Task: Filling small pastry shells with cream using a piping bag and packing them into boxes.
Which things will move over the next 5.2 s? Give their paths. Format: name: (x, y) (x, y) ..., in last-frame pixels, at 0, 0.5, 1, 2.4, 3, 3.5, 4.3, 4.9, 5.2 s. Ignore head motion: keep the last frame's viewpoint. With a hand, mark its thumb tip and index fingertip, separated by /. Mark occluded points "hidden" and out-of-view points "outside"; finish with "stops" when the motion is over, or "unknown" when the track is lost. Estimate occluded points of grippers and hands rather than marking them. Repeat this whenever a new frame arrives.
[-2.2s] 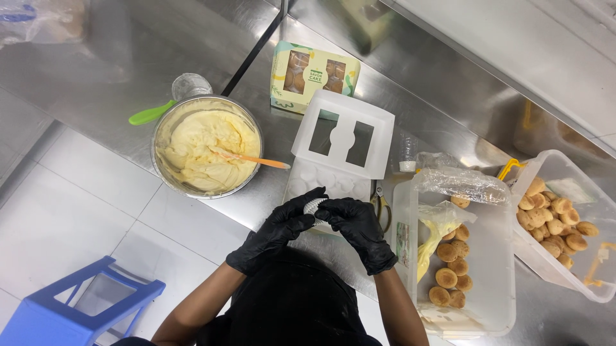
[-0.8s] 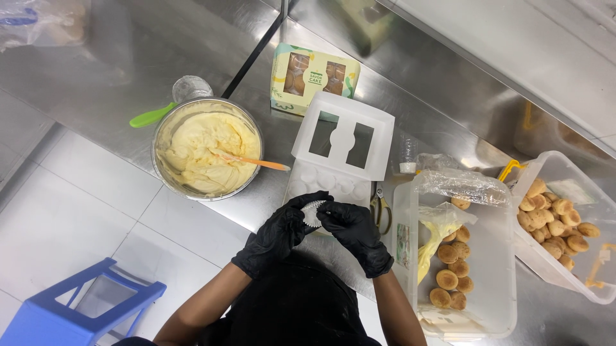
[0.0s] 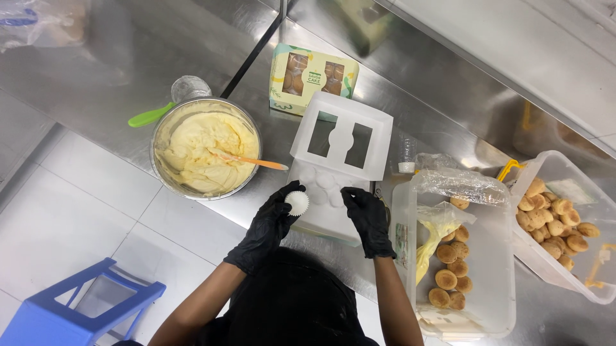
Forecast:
stack of white paper liners: (296, 203) (319, 210) (319, 213) (319, 210) (314, 209) (276, 196) (301, 199) stops
white paper liner: (338, 197) hidden hidden hidden hidden (352, 205) hidden hidden hidden
left hand: (288, 207)/(298, 185) (312, 217)/(325, 195) (311, 216)/(326, 197) (310, 212)/(323, 193) (305, 204)/(317, 196) (267, 195)/(272, 182) (293, 201)/(301, 185) (290, 197)/(305, 186) (288, 197)/(304, 186)
right hand: (343, 200)/(343, 196) (325, 216)/(325, 205) (333, 217)/(333, 207) (324, 216)/(324, 204) (322, 216)/(320, 202) (309, 208)/(308, 205) (306, 203)/(305, 198) (314, 209)/(310, 199) (313, 210)/(310, 201)

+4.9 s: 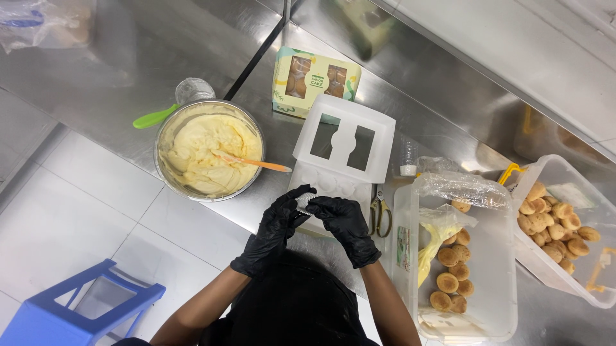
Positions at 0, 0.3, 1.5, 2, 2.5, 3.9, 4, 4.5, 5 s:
stack of white paper liners: (305, 202) (305, 204) (315, 204) (318, 206) (316, 208) (328, 213) (327, 215) (314, 210) (321, 233)
white paper liner: hidden hidden hidden hidden hidden hidden hidden (356, 217) (341, 216)
left hand: (292, 200)/(307, 188) (291, 200)/(307, 189) (305, 208)/(311, 192) (308, 210)/(314, 195) (307, 214)/(310, 194) (313, 213)/(324, 199) (312, 214)/(323, 200) (300, 210)/(306, 195) (333, 228)/(337, 219)
right hand: (316, 212)/(312, 202) (315, 213)/(312, 204) (319, 209)/(318, 202) (324, 211)/(322, 204) (320, 213)/(321, 208) (336, 223)/(333, 210) (336, 222)/(332, 210) (367, 220)/(365, 216) (345, 226)/(342, 220)

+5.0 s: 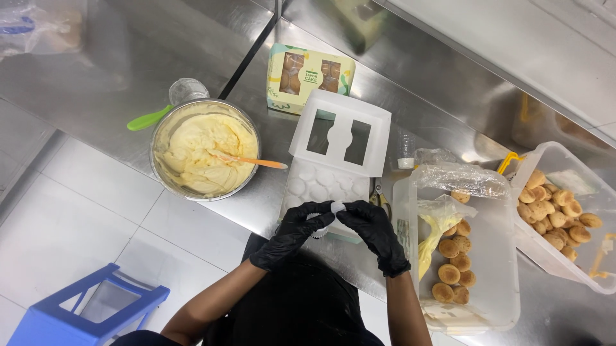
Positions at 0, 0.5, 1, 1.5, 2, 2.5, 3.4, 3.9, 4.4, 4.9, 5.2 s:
stack of white paper liners: (316, 221) (318, 224) (298, 198) (280, 111) (292, 119) (307, 128) stops
white paper liner: (338, 208) (339, 214) (353, 214) stops
piping bag of cream: (432, 234) (432, 234) (432, 234) (427, 233) (427, 221) (576, 328) outside (582, 338) (577, 331) (575, 312) (523, 276)
round golden pastry shell: (449, 230) (449, 230) (449, 230) (449, 230) (449, 230) (439, 219) (500, 288) (474, 280) (468, 276) (462, 269) (427, 238)
left hand: (329, 218)/(334, 209) (332, 226)/(338, 204) (311, 210)/(310, 186) (280, 120)/(279, 101) (316, 124)/(315, 100) (421, 230)/(430, 219) (479, 293)/(495, 272) (454, 295)/(470, 264) (446, 288)/(458, 267) (450, 291)/(460, 249) (420, 255)/(427, 224)
right hand: (341, 217)/(338, 211) (340, 222)/(343, 220) (353, 228)/(354, 221) (431, 225)/(436, 225) (401, 237)/(419, 242) (568, 322)/(554, 301) outside outside (608, 339)/(540, 343) (611, 315)/(544, 336) (552, 267)/(525, 285)

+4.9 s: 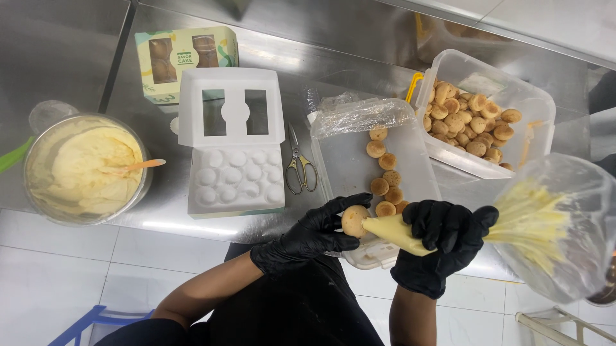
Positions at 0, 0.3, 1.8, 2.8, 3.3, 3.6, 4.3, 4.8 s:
piping bag of cream: (452, 231) (414, 208) (430, 219) (474, 239) (447, 223) (447, 227) (442, 224) (441, 223)
round golden pastry shell: (355, 220) (324, 199) (276, 202) stops
round golden pastry shell: (346, 235) (346, 235) (346, 235) (369, 200) (356, 209) (356, 211) (355, 206) (355, 206)
left hand: (356, 245)/(364, 198) (328, 218)/(332, 182) (274, 199)/(282, 190) (374, 186)/(384, 194) (356, 183)/(373, 195) (354, 183)/(373, 197) (345, 178)/(372, 192) (345, 178)/(372, 191)
right hand: (497, 219)/(446, 260) (449, 187)/(430, 214) (462, 207)/(454, 214) (527, 232)/(489, 254) (498, 223)/(445, 245) (485, 226)/(429, 243) (475, 216)/(430, 239) (474, 213)/(426, 237)

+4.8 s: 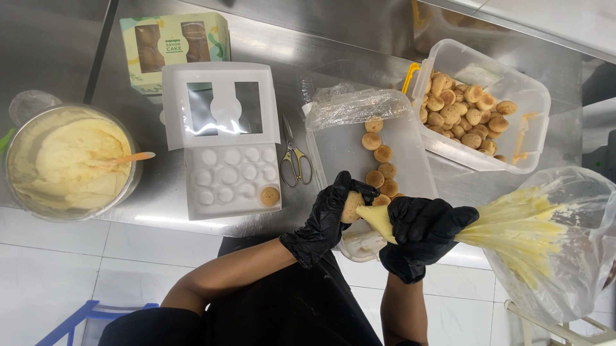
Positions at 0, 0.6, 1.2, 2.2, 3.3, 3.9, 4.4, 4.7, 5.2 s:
piping bag of cream: (439, 226) (437, 223) (423, 210) (410, 209) (415, 213) (415, 212) (418, 211) (399, 205) (539, 250)
round golden pastry shell: (351, 207) (350, 207) (351, 212) (270, 174) stops
left hand: (342, 178)/(369, 191) (342, 180)/(369, 192) (346, 227)/(365, 193) (273, 184)/(273, 161) (268, 188)/(274, 165) (267, 186)/(274, 163) (270, 183)/(274, 164) (266, 177)/(268, 167) (369, 209)/(378, 194)
right hand: (473, 217)/(424, 240) (470, 213)/(422, 235) (468, 186)/(443, 217) (434, 194)/(427, 183) (440, 197)/(432, 187) (441, 197)/(436, 187) (434, 193)/(416, 185) (401, 194)/(374, 185) (587, 248)/(543, 205)

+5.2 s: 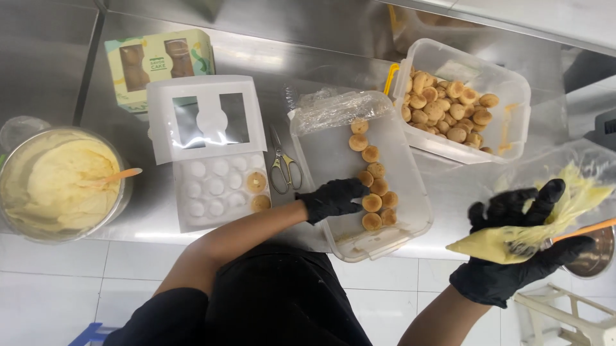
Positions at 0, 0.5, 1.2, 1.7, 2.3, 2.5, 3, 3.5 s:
piping bag of cream: (520, 235) (447, 246) (460, 254) (450, 250) (428, 206) (431, 210) (408, 198) (409, 188)
round golden pastry shell: (372, 203) (388, 201) (373, 233) (372, 235) (370, 218) (367, 217) (361, 211) (356, 213)
left hand: (360, 208)/(367, 193) (389, 204)/(390, 203) (361, 240)/(388, 209) (365, 245)/(385, 210) (368, 234)/(373, 191) (365, 231)/(369, 188) (362, 229)/(362, 185) (357, 229)/(360, 187)
right hand: (563, 230)/(520, 191) (490, 231)/(473, 228) (525, 266)/(461, 269) (488, 260)/(425, 268) (468, 205)/(428, 219) (465, 210)/(426, 220) (453, 193)/(419, 210) (454, 204)/(410, 216)

